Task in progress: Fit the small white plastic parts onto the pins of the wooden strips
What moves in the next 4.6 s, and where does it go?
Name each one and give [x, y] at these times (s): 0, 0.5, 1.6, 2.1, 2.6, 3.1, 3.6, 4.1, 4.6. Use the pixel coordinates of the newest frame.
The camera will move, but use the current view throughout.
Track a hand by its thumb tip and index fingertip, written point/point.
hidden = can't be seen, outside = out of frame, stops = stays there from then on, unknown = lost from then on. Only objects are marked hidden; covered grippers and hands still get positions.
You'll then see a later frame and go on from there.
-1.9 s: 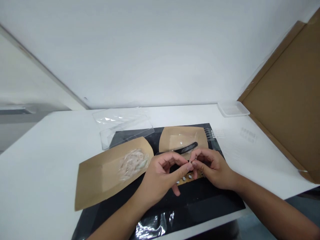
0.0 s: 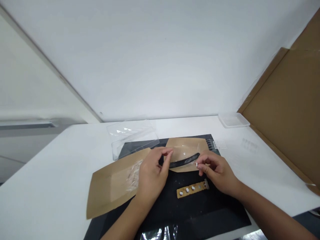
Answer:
small translucent nail tip: [197, 164] [198, 160] [201, 188] [200, 187] [202, 185] [207, 183] hidden hidden hidden
left hand: [172, 153]/[173, 151] [176, 158]/[177, 155] [193, 194]/[192, 185] [192, 192]/[192, 185] [193, 193]/[193, 184] [194, 193]/[192, 185] [193, 193]/[192, 184] [193, 193]/[193, 183] [198, 201]/[193, 184]
right hand: [197, 165]/[197, 166] [199, 160]/[199, 162] [201, 188]/[202, 187] [201, 188]/[200, 188] [202, 187]/[201, 185] [203, 191]/[200, 180] [203, 187]/[202, 186] [203, 190]/[200, 183] [225, 181]/[226, 166]

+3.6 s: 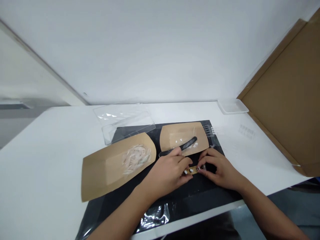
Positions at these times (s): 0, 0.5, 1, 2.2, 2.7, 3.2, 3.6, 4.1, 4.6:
black curved nail file: [181, 148] [181, 148] [181, 148] [180, 148] [184, 140] stops
small translucent nail tip: hidden hidden hidden hidden [195, 136] [186, 137] [185, 140] [184, 140] [187, 138]
left hand: [190, 175]/[190, 167] [190, 175]/[190, 167] [194, 182]/[190, 167] [178, 151]/[173, 151] [179, 146]/[183, 146] [181, 146]/[185, 152] stops
right hand: [200, 170]/[199, 169] [200, 172]/[197, 166] [221, 164]/[223, 151] [190, 135]/[189, 137] [197, 135]/[194, 137] [191, 136]/[189, 140] stops

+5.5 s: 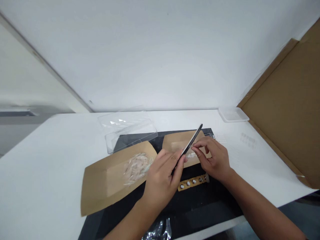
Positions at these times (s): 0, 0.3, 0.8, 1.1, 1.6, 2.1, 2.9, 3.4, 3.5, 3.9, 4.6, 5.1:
black curved nail file: [187, 148] [188, 149] [188, 149] [187, 149] [181, 144] [178, 145] [183, 150] stops
small translucent nail tip: [192, 147] [192, 147] [191, 149] [191, 149] [194, 144] [193, 150] [192, 159] [193, 163] [193, 162] [195, 162] hidden hidden
left hand: [184, 158]/[190, 152] [185, 158]/[191, 152] [185, 159]/[191, 153] [184, 159]/[191, 154] [178, 153]/[179, 150] [174, 152]/[174, 146] [188, 159]/[192, 161] [193, 163]/[190, 164] [193, 163]/[190, 163] [191, 163]/[190, 162] [200, 187]/[198, 178] [201, 189]/[199, 181]
right hand: [194, 147]/[194, 148] [194, 147]/[193, 147] [195, 150]/[192, 152] [194, 149]/[193, 154] [197, 144]/[195, 146] [194, 147]/[193, 150] [192, 168]/[193, 167] [188, 176]/[193, 165] [189, 178]/[192, 162] [195, 182]/[195, 164] [201, 194]/[202, 179] [201, 193]/[201, 178]

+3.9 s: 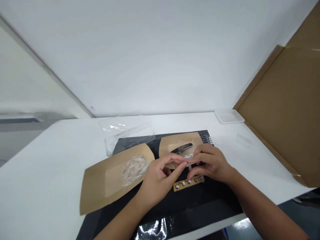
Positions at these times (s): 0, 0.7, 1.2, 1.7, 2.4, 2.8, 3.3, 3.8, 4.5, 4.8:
small translucent nail tip: [189, 162] hidden hidden hidden hidden hidden hidden [202, 178] stops
left hand: [185, 164]/[184, 162] [194, 186]/[191, 178] [195, 189]/[193, 181] [193, 187]/[194, 184] [196, 185]/[199, 185] [196, 186]/[196, 186] [200, 185]/[194, 185] [200, 182]/[195, 184] [198, 185]/[202, 178] [199, 189]/[200, 179]
right hand: [187, 181]/[189, 164] [196, 193]/[196, 179] [195, 193]/[196, 178] [194, 190]/[197, 178] [194, 191]/[197, 178] [195, 192]/[197, 179] [199, 197]/[197, 173] [213, 149]/[204, 147] [212, 159]/[211, 159] [211, 155]/[212, 157]

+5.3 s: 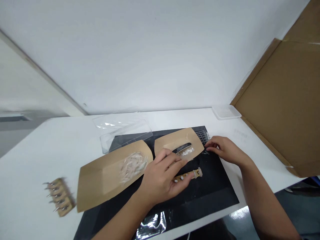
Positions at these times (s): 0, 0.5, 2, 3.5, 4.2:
small translucent nail tip: hidden [202, 141] [186, 143] [181, 146] [181, 145]
left hand: [190, 171]/[189, 164] [173, 151]/[175, 148] [179, 153]/[182, 148] [174, 152]/[179, 159] [175, 153]/[181, 150]
right hand: [207, 148]/[205, 148] [207, 143]/[201, 141] [189, 142]/[191, 148] [184, 142]/[187, 149] [184, 142]/[188, 150]

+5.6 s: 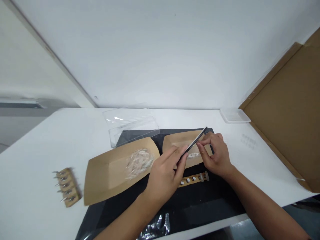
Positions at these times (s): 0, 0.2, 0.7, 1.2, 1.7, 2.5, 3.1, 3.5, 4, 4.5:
black curved nail file: [190, 146] [190, 148] [188, 145] [187, 145] [186, 145] [182, 140] [188, 144] [184, 143] stops
left hand: [186, 156]/[192, 145] [186, 155]/[190, 147] [185, 154]/[187, 151] [184, 154]/[187, 151] [183, 154]/[188, 150] [178, 150]/[180, 142] [176, 152]/[182, 144] [169, 151]/[174, 139] [161, 155]/[172, 141] [182, 152]/[184, 154]
right hand: [199, 144]/[201, 147] [199, 143]/[201, 146] [197, 142]/[195, 148] [195, 143]/[194, 148] [195, 142]/[194, 149] [202, 144]/[205, 146] [222, 166]/[221, 166] [221, 165]/[221, 167] [215, 142]/[211, 148] [206, 153]/[206, 158]

